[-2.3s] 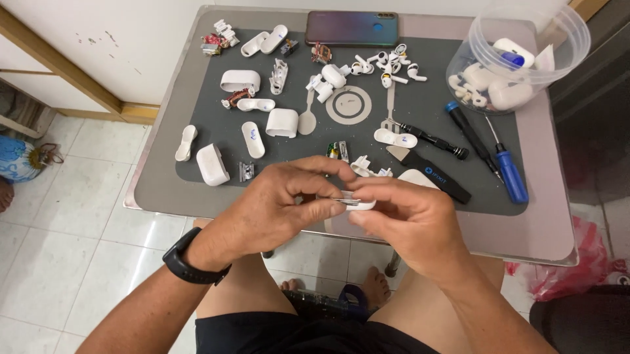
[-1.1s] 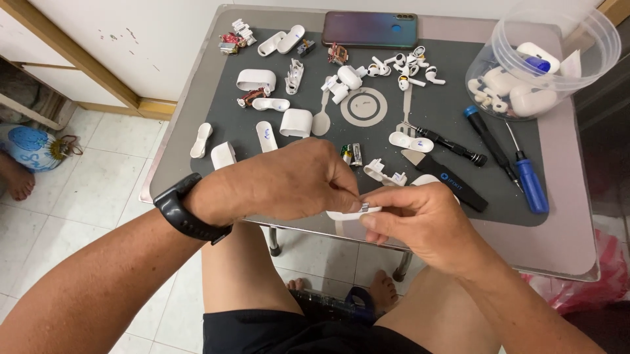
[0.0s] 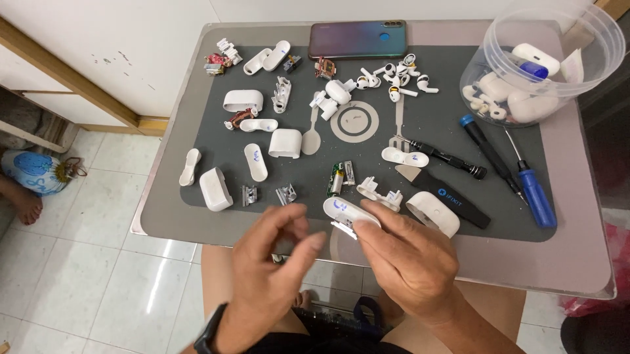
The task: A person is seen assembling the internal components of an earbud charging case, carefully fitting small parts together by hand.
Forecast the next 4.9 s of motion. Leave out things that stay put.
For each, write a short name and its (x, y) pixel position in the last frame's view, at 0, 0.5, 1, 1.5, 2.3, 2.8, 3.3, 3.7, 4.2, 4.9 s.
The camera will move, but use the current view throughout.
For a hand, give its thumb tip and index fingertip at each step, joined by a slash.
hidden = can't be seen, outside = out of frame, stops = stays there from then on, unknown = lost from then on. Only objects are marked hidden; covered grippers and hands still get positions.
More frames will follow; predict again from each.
left hand: (320, 237)/(307, 211) (338, 226)/(347, 232) (340, 216)/(347, 225) (343, 214)/(352, 225) (337, 211)/(350, 223) (337, 206)/(346, 226) (338, 210)/(350, 220) (337, 212)/(348, 226) (337, 214)/(345, 221) (340, 212)/(347, 234)
right hand: (358, 222)/(358, 222) (360, 236)/(350, 240) (371, 229)/(361, 204) (370, 220)/(358, 202) (371, 213)/(359, 196) (368, 218)/(358, 197) (370, 223)/(360, 202) (371, 222)/(359, 200) (367, 227)/(363, 201) (369, 218)/(366, 199)

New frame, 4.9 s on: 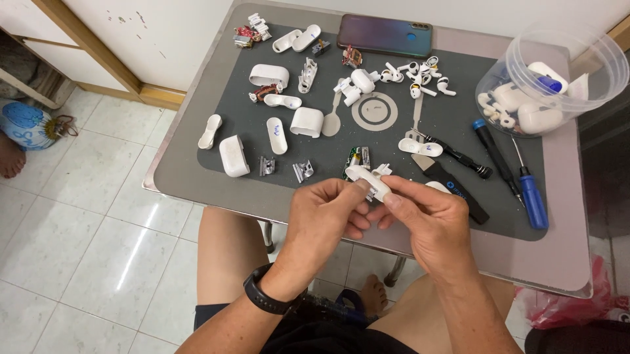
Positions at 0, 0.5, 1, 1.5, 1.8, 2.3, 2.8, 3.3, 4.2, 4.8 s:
left hand: (364, 186)/(368, 207) (367, 191)/(372, 206) (369, 186)/(362, 213) (371, 185)/(361, 215) (371, 187)/(362, 214) (373, 191)/(363, 212) (369, 194)/(370, 207) (363, 202)/(359, 223) (371, 197)/(372, 211) (363, 195)/(373, 200)

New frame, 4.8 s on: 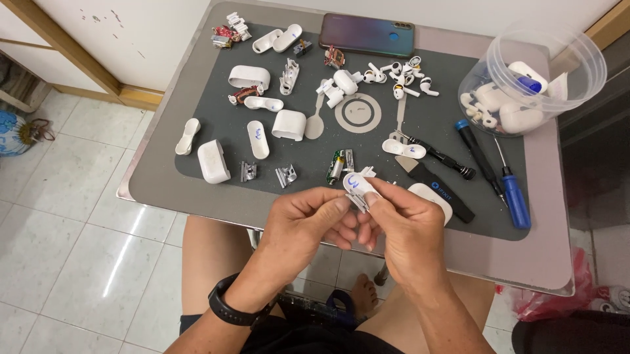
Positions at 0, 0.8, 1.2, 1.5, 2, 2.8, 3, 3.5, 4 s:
white earbud case lid with metal hinge: (360, 191) (351, 203) (356, 220) (351, 214) (357, 192) (347, 212) (348, 212) (355, 217) (356, 220)
left hand: (346, 200)/(357, 205) (344, 210)/(343, 191) (341, 221)/(367, 213) (345, 232)/(363, 222) (348, 192)/(352, 199) (335, 202)/(331, 232) (332, 220)/(347, 223) (343, 215)/(350, 220) (348, 214)/(348, 231)
right hand: (367, 198)/(364, 180) (362, 211)/(342, 195) (361, 219)/(332, 206) (367, 217)/(337, 203) (371, 182)/(347, 172) (357, 224)/(347, 222) (356, 225)/(346, 221) (358, 231)/(346, 212) (359, 232)/(346, 219)

